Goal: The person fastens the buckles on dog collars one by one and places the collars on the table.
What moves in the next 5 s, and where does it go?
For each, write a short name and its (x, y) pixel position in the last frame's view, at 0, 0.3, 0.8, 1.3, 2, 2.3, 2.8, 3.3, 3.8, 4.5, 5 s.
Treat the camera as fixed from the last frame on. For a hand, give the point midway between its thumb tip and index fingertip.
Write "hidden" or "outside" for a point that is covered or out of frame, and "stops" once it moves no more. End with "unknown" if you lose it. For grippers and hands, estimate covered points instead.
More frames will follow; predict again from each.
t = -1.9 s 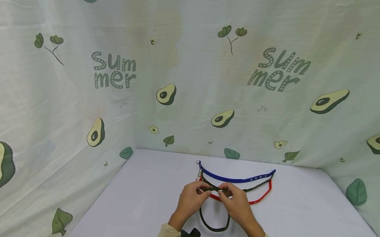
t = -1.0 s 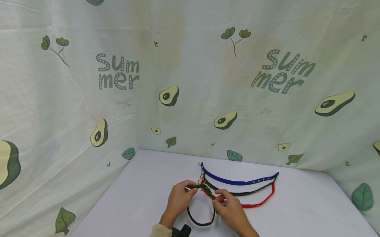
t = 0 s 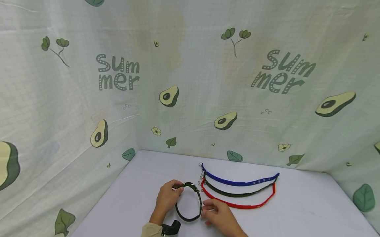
dark green buckled dog collar: (189, 220) (187, 219) (187, 221) (186, 219) (186, 217) (186, 216) (181, 211) stops
left hand: (184, 189) (182, 190) (183, 191) (182, 191) (181, 188) (180, 187) (186, 184) (204, 190) (212, 193) (214, 196) (217, 201)
right hand: (203, 212) (201, 213) (200, 215) (199, 217) (198, 217) (200, 217) (217, 205) (238, 198) (261, 196) (267, 200) (266, 204)

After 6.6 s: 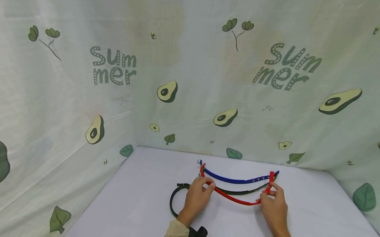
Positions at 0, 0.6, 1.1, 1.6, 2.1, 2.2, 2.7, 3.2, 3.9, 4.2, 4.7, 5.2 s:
red dog collar: (242, 202) (238, 211) (237, 216) (235, 220) (234, 222) (234, 223) (233, 224) (230, 227) (230, 227) (233, 226) stops
left hand: (216, 186) (209, 178) (208, 182) (208, 179) (208, 177) (209, 178) (207, 175) (209, 177) (209, 176) (213, 175) (220, 176) (223, 178)
right hand: (272, 191) (266, 189) (261, 190) (260, 191) (258, 190) (258, 190) (252, 191) (248, 192) (248, 190) (246, 189) (240, 190) (239, 192)

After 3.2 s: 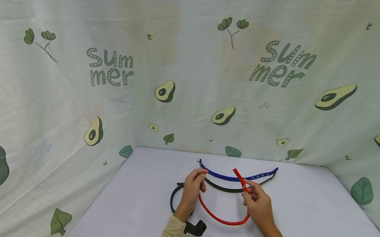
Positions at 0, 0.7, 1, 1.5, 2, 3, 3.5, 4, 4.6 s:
left hand: (207, 176) (208, 174) (212, 173) (219, 174) (221, 176) stops
right hand: (246, 189) (246, 188) (245, 187) (238, 188) stops

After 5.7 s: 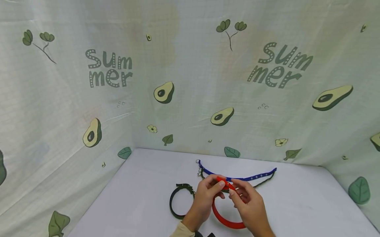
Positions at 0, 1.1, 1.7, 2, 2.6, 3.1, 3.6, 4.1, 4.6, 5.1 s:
left hand: (228, 182) (225, 179) (224, 179) (223, 178) (219, 175) (225, 178) (236, 188) (237, 190) (235, 190) (234, 188)
right hand: (232, 187) (231, 189) (231, 190) (232, 190) (232, 191) (236, 191) (245, 184) (249, 181) (249, 182) (245, 184)

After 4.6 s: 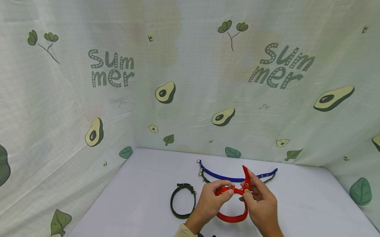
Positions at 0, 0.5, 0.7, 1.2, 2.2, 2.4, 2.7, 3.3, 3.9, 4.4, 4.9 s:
left hand: (236, 189) (234, 187) (234, 187) (234, 187) (231, 185) (228, 184) (228, 183) (224, 180) (217, 177) (215, 177) (219, 177)
right hand: (249, 182) (246, 184) (245, 184) (245, 186) (239, 186) stops

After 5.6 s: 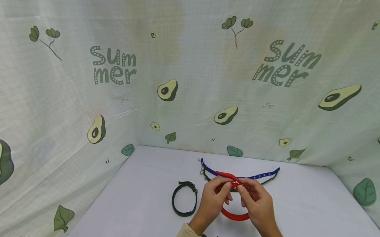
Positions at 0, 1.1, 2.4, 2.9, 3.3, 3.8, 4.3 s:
left hand: (235, 185) (243, 188) (236, 184) (236, 185) (235, 184) (235, 184) (239, 189)

